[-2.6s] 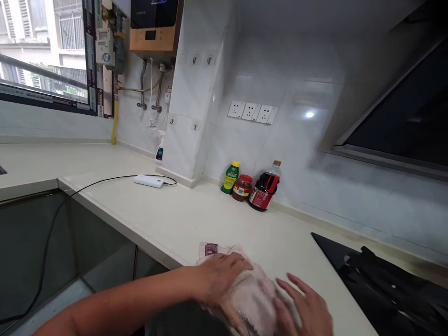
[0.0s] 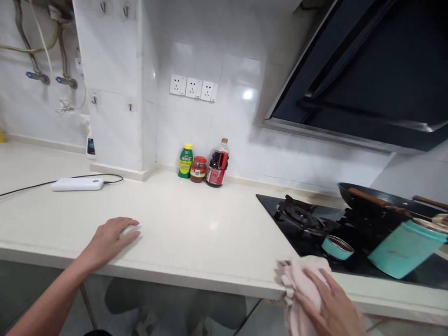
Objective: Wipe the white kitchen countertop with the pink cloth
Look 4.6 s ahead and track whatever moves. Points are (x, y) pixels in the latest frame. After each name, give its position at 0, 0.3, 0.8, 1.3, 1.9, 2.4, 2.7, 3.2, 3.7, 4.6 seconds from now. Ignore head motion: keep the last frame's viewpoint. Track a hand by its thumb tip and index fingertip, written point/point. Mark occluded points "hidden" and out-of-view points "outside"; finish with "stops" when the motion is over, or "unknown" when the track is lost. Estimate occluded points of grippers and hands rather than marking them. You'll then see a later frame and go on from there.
pink cloth: hidden (291, 279) (269, 243) (162, 277) (224, 279) (314, 291) (280, 291) (164, 274) (252, 282) (394, 308)

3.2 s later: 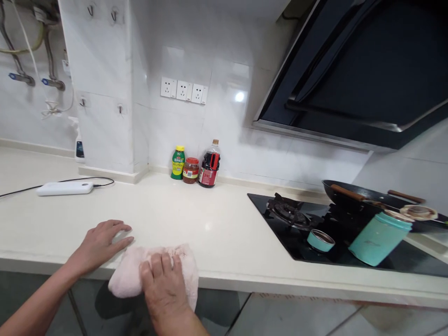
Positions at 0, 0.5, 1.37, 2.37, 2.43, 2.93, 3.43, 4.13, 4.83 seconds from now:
pink cloth: (155, 273) (241, 275) (369, 291) (301, 266) (288, 266) (272, 253) (230, 208) (250, 228) (166, 267)
right hand: (144, 273)/(144, 263) (237, 286)/(230, 269) (360, 297)/(353, 275) (302, 252)/(301, 242) (292, 255)/(291, 245) (261, 253)/(262, 242) (212, 203)/(218, 196) (239, 221)/(240, 218) (161, 296)/(157, 266)

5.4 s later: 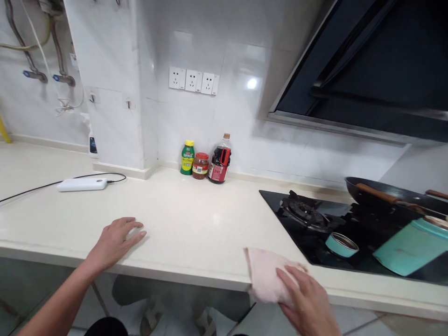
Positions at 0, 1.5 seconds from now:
pink cloth: (275, 275) (176, 271)
right hand: (286, 295)/(278, 272) (185, 246)/(181, 234)

